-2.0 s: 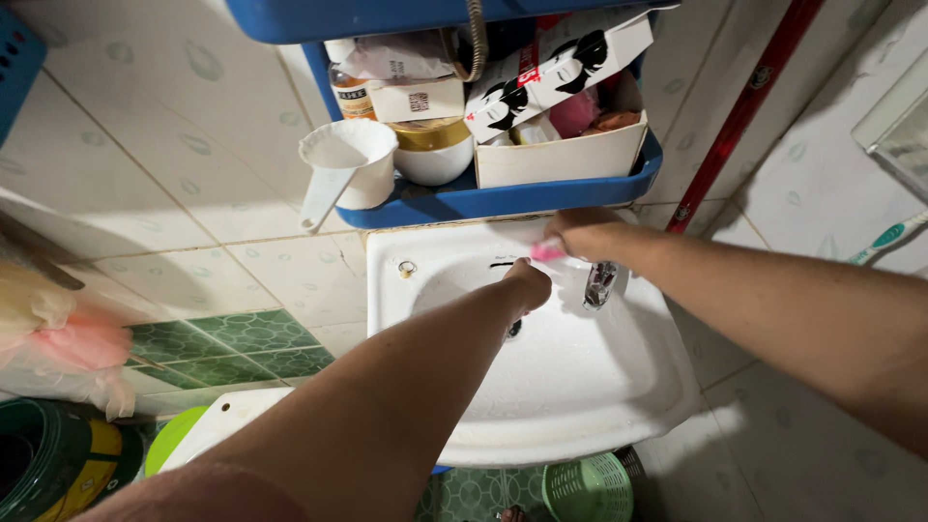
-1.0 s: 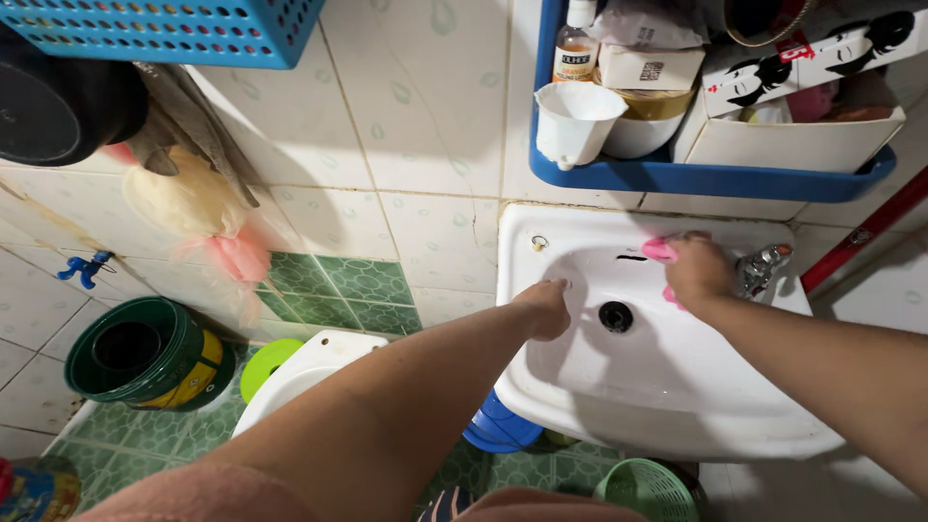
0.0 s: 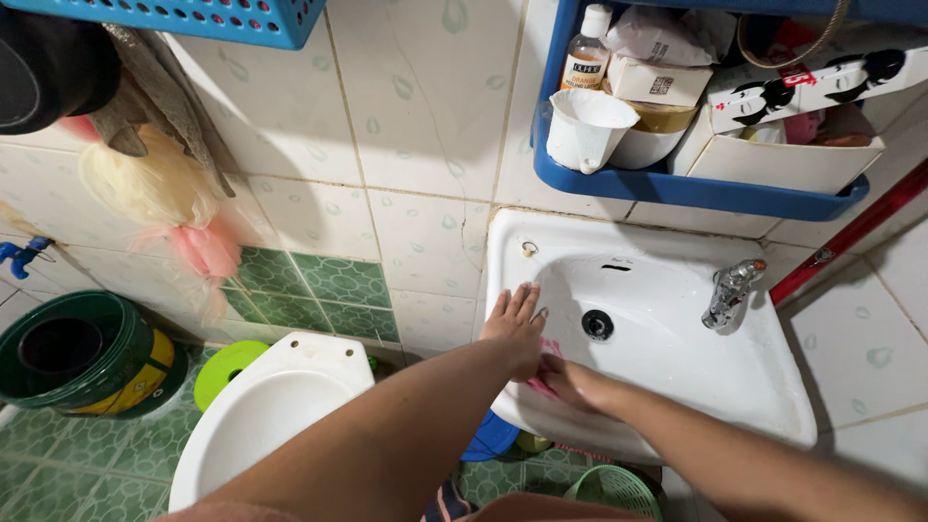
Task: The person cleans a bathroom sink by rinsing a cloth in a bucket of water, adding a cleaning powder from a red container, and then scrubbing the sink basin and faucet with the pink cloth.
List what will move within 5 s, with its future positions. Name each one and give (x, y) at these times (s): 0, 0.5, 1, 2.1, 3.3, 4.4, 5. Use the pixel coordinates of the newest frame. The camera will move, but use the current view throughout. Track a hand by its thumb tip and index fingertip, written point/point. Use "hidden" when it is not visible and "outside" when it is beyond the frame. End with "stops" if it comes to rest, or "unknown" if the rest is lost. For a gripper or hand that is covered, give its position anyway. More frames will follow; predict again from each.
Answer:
pink cloth: (547, 368) (587, 365) (610, 340) (615, 359) (586, 396) (661, 405) (672, 385)
left hand: (529, 354)/(542, 308) (519, 347)/(526, 290) (520, 343)/(522, 290) (512, 348)/(532, 296) (538, 339)/(536, 299) (543, 340)/(542, 296) (526, 344)/(544, 301)
right hand: (550, 376)/(537, 377) (581, 382)/(576, 372) (602, 344)/(613, 316) (644, 356)/(647, 335) (610, 407)/(592, 400) (674, 403)/(667, 393) (658, 398)/(644, 379)

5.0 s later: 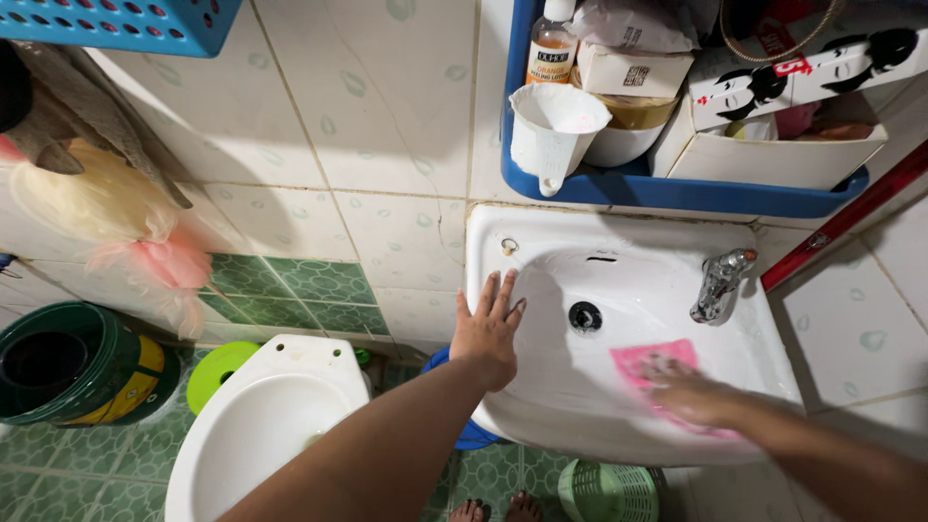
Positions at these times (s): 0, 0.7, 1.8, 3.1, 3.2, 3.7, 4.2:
pink cloth: (660, 374) (595, 380) (595, 252) (544, 356) (527, 334) (565, 368) (660, 358)
right hand: (645, 389)/(631, 367) (581, 338)/(580, 331) (619, 235)/(607, 229) (549, 357)/(546, 336) (536, 356)/(532, 334) (573, 386)/(573, 400) (649, 394)/(648, 381)

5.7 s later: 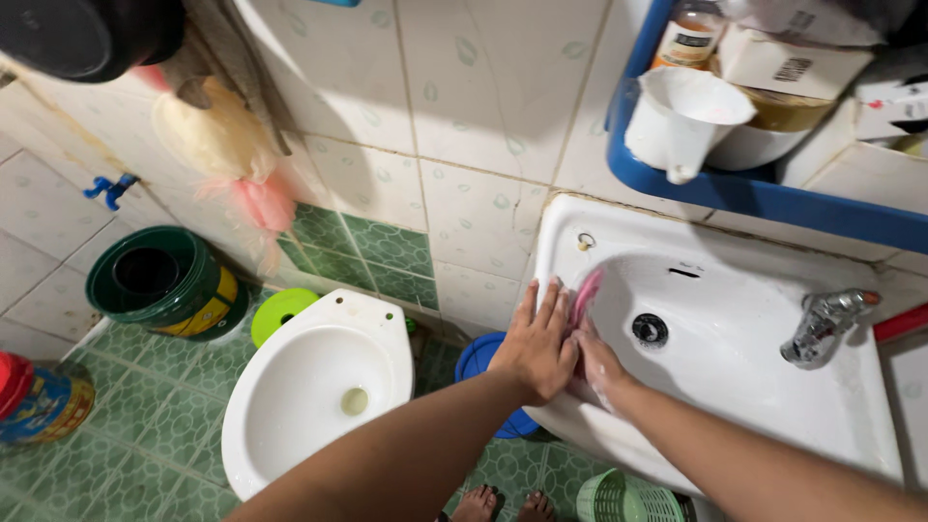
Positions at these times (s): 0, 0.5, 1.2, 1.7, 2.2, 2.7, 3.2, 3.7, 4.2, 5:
pink cloth: (584, 297) (567, 247) (541, 250) (547, 248) (548, 310) (555, 304) (541, 324) (544, 241) (654, 254) (682, 365)
left hand: (570, 339)/(556, 291) (552, 308)/(559, 320) (540, 261)/(568, 277) (535, 253)/(563, 267) (507, 277)/(544, 288) (485, 279)/(506, 293) (506, 280)/(537, 298) (551, 280)/(566, 299) (570, 273)/(548, 268) (574, 327)/(544, 262)
right hand: (567, 338)/(556, 328) (565, 321)/(550, 274) (556, 254)/(545, 237) (559, 244)/(544, 232) (523, 287)/(524, 275) (531, 285)/(531, 280) (533, 306)/(516, 281) (562, 246)/(541, 228) (671, 249)/(657, 239) (690, 328)/(665, 334)

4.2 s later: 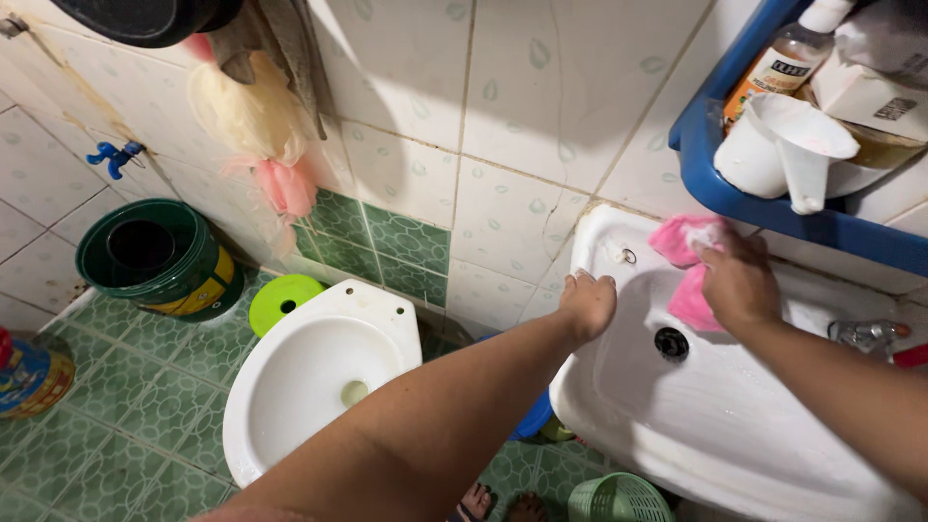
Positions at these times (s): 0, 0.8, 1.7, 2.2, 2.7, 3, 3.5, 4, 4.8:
pink cloth: (689, 265) (710, 378) (676, 371) (662, 375) (763, 425) (614, 400) (633, 439) (736, 484) (916, 508)
left hand: (606, 278)/(578, 272) (609, 333)/(581, 265) (601, 361)/(628, 310) (598, 366)/(626, 313) (593, 361)/(625, 313) (597, 367)/(628, 313) (607, 358)/(635, 317) (665, 393)/(676, 358) (780, 517)/(783, 500)
right hand: (708, 262)/(693, 251) (720, 343)/(693, 346) (719, 394)/(719, 357) (658, 382)/(672, 371) (702, 421)/(713, 397) (621, 397)/(609, 404) (646, 443)/(640, 412) (721, 503)/(711, 472) outside/(874, 490)

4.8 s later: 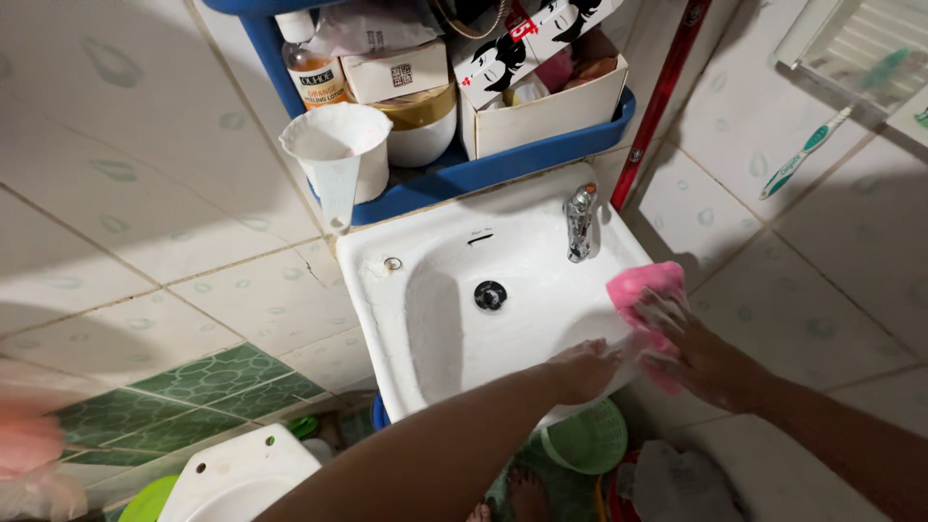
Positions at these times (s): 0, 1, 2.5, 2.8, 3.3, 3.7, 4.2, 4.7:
pink cloth: (648, 304) (618, 235) (588, 205) (558, 250) (507, 330) (515, 314) (545, 287) (403, 289)
left hand: (610, 365)/(609, 347) (602, 235)/(564, 215) (570, 228)/(542, 211) (534, 236)/(516, 222) (482, 351)/(478, 353) (471, 361)/(470, 361) (471, 340)/(467, 334) (413, 311)/(416, 306)
right hand: (645, 371)/(625, 311) (619, 236)/(621, 212) (584, 170)/(584, 150) (534, 176)/(530, 157) (527, 303)/(521, 286) (504, 342)/(504, 338) (530, 330)/(523, 309) (404, 248)/(402, 272)

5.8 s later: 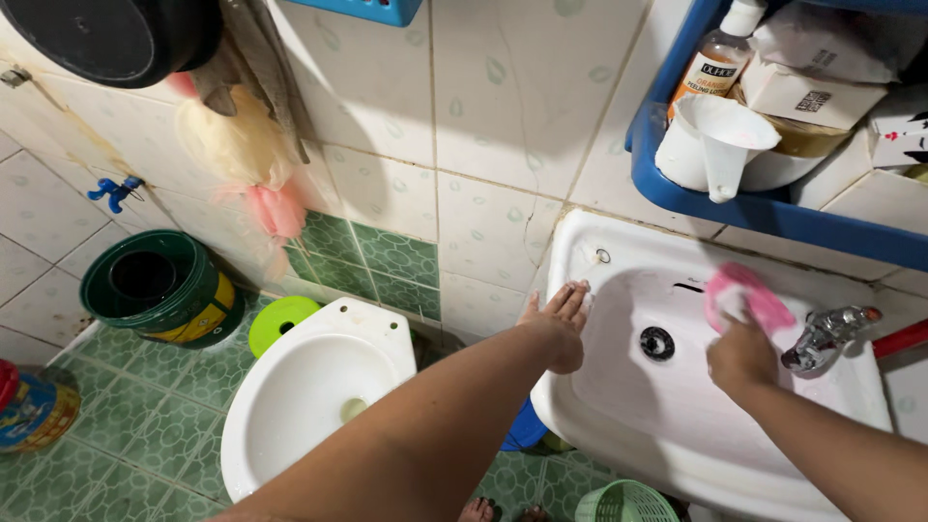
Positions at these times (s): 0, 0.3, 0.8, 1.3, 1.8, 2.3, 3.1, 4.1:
pink cloth: (741, 297) (613, 280) (600, 261) (586, 259) (584, 324) (665, 340) (599, 389) (614, 405)
left hand: (565, 345)/(585, 299) (575, 349)/(585, 295) (577, 352)/(580, 301) (569, 319)/(548, 304) (563, 300)/(540, 302) (582, 341)/(584, 282) (592, 335)/(588, 279) (591, 334)/(586, 279)
right hand: (706, 338)/(706, 306) (628, 278)/(622, 261) (598, 294)/(591, 274) (590, 316)/(569, 282) (584, 353)/(579, 333) (658, 349)/(670, 348) (602, 395)/(596, 388) (607, 414)/(611, 418)

